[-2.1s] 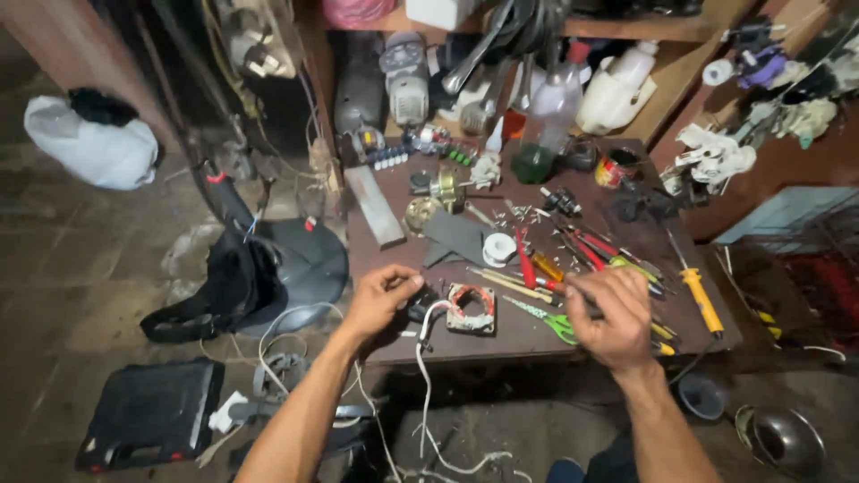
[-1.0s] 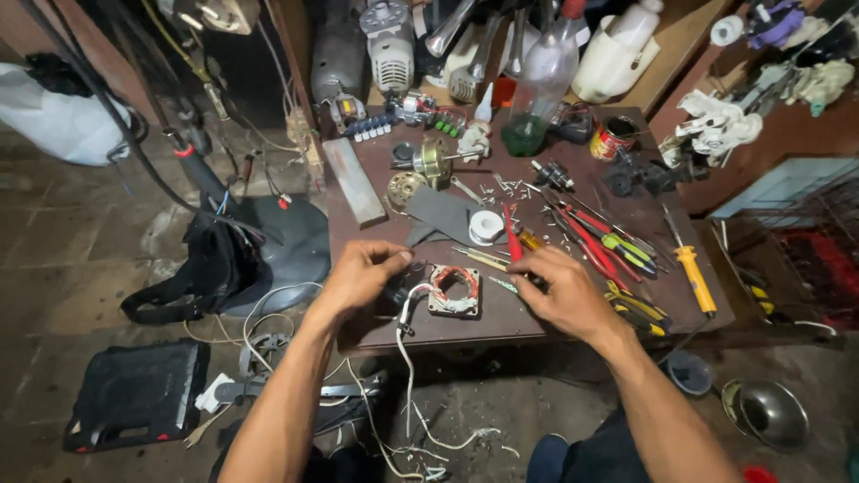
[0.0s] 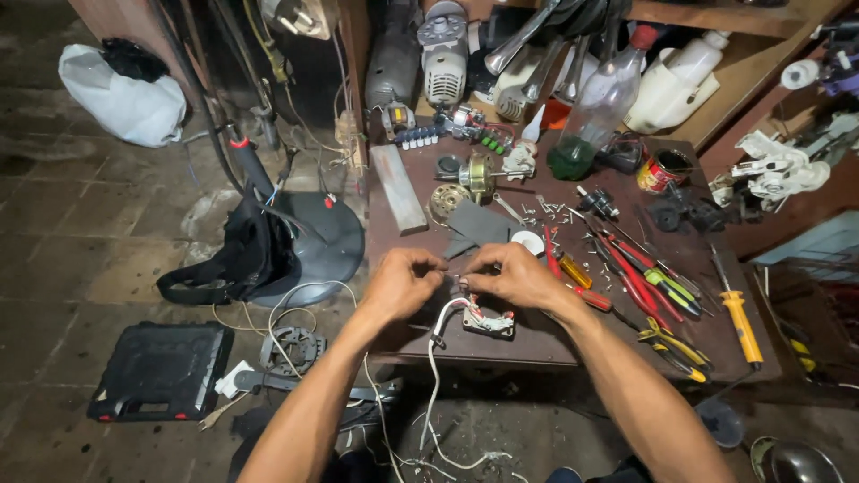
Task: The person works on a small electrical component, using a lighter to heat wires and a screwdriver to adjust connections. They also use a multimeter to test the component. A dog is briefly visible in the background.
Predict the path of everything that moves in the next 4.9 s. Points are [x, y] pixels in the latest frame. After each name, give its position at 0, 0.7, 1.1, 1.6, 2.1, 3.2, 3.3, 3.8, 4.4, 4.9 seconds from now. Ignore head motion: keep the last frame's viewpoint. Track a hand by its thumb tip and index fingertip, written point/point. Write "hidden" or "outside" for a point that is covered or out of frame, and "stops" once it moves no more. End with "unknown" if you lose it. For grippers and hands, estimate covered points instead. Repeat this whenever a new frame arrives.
right hand: [465, 286]/[463, 278] [467, 290]/[465, 283] [466, 285]/[465, 279] [464, 290]/[459, 272] [457, 264]/[449, 254] [466, 289]/[466, 263] [466, 288]/[462, 266] [458, 285]/[449, 274] [460, 277]/[461, 279] [465, 279]/[461, 271]

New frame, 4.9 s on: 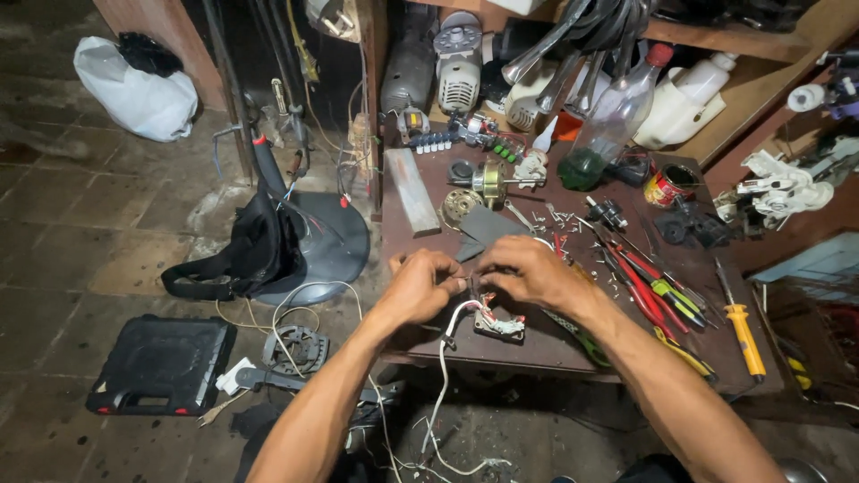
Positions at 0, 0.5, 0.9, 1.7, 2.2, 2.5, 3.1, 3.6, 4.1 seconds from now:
right hand: [480, 282]/[477, 273] [474, 287]/[467, 277] [475, 291]/[473, 292] [474, 293]/[474, 281] [475, 280]/[484, 277] [474, 275]/[481, 280] [469, 292]/[466, 281] [473, 288]/[475, 291] [472, 296]/[474, 278]

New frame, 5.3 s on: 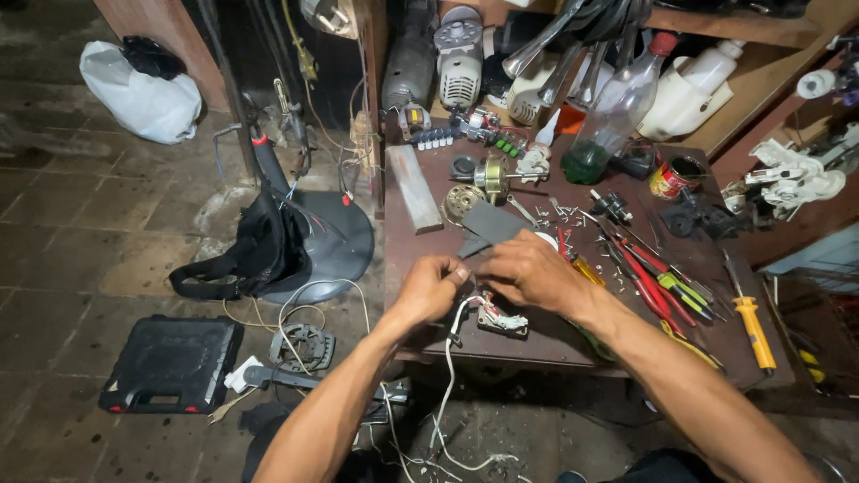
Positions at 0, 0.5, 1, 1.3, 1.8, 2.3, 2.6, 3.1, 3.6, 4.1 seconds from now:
left hand: [469, 274]/[471, 280] [467, 274]/[470, 277] [463, 276]/[462, 275] [467, 270]/[469, 277] [462, 278]/[462, 278] [463, 278]/[457, 269] [459, 279]/[451, 270] [462, 279]/[461, 262] stops
right hand: [489, 284]/[480, 278] [473, 283]/[473, 276] [477, 278]/[485, 283] [474, 289]/[479, 279] [474, 289]/[492, 288] [470, 288]/[482, 277] [469, 290]/[481, 285] [473, 274]/[482, 278] stops

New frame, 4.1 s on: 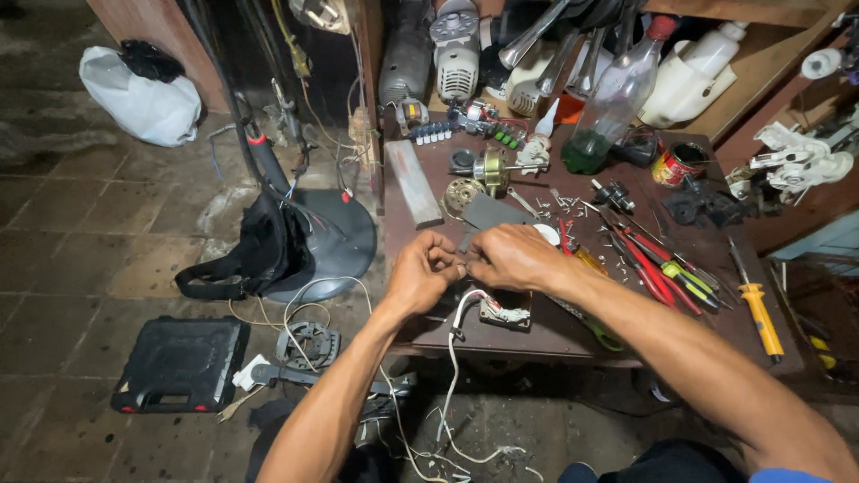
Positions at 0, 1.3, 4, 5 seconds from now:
white power cord with plug: [387, 378] [387, 378] [375, 345] [370, 331]
beige power strip: [319, 13] [319, 13] [319, 13] outside
left hand: [464, 274]/[457, 253] [455, 347]/[462, 258] [311, 298]/[312, 299] [272, 16]/outside
right hand: [474, 270]/[482, 272] [521, 350]/[522, 255] [377, 450]/[373, 445] [360, 346]/[346, 343]

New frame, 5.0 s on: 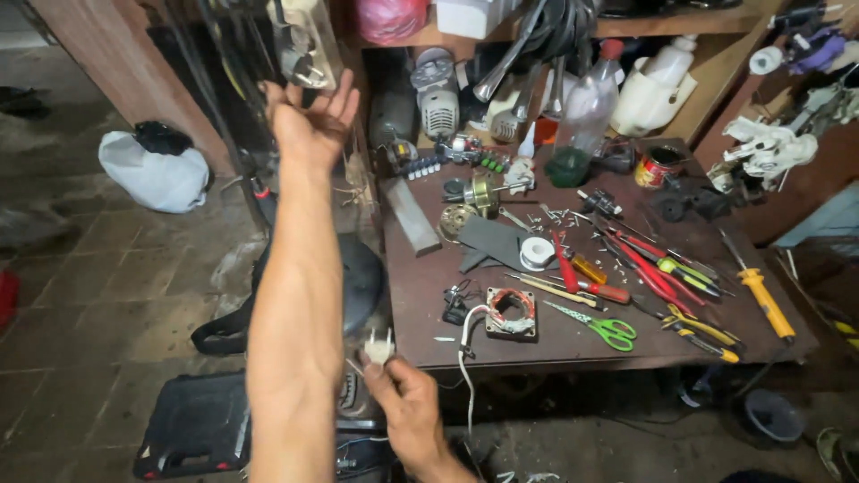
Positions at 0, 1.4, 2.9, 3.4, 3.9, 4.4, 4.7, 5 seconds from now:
white power cord with plug: [378, 354] [259, 132] [374, 303] stops
red screwdriver: [565, 266] [565, 266] [574, 255] [671, 208] [555, 267] [543, 263] [539, 267] [526, 277]
beige power strip: [305, 40] [235, 81] hidden hidden hidden hidden hidden [292, 119]
left hand: [267, 83]/[300, 64] [217, 104]/[250, 116] [259, 122]/[254, 152] unknown
right hand: [369, 367]/[356, 367] [255, 135]/[250, 156] [571, 274]/[597, 279] [686, 195]/[707, 202] [556, 247]/[565, 240] [534, 253]/[542, 239] [526, 261]/[535, 243] [519, 272]/[526, 247]

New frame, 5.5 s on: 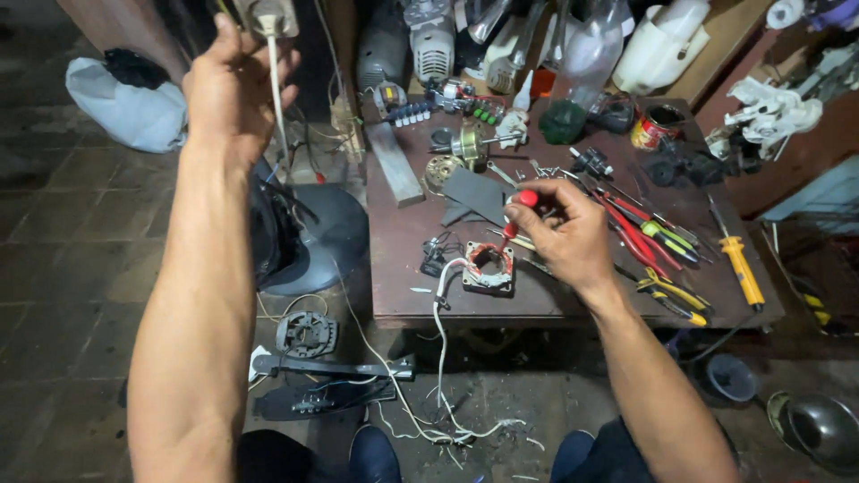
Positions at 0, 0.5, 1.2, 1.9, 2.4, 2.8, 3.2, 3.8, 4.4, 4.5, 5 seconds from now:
white power cord with plug: [302, 212] [302, 212] [302, 212] [302, 212] [393, 340] [383, 332] [381, 321] [304, 296] [311, 260] stops
red screwdriver: [515, 221] [510, 218] [504, 231] [494, 240] [504, 237] [507, 235] [511, 228] [524, 230] [530, 245] [534, 243] [540, 230]
left hand: [221, 18]/[270, 29] [311, 210]/[310, 198] [334, 335]/[330, 322] [363, 386]/[356, 384] [398, 392]/[392, 400] [400, 390]/[394, 397] [382, 379]/[380, 385] [298, 310]/[297, 327] [303, 253]/[309, 264] [304, 252]/[311, 262] [305, 256]/[312, 269]
right hand: [512, 209]/[520, 193] [508, 204]/[515, 180] [506, 233]/[504, 204] [492, 234]/[494, 206] [504, 229]/[507, 203] [504, 226]/[508, 199] [507, 219]/[514, 197] [539, 217]/[547, 200] [546, 253]/[557, 227] [545, 248]/[562, 225] [558, 225]/[571, 205]

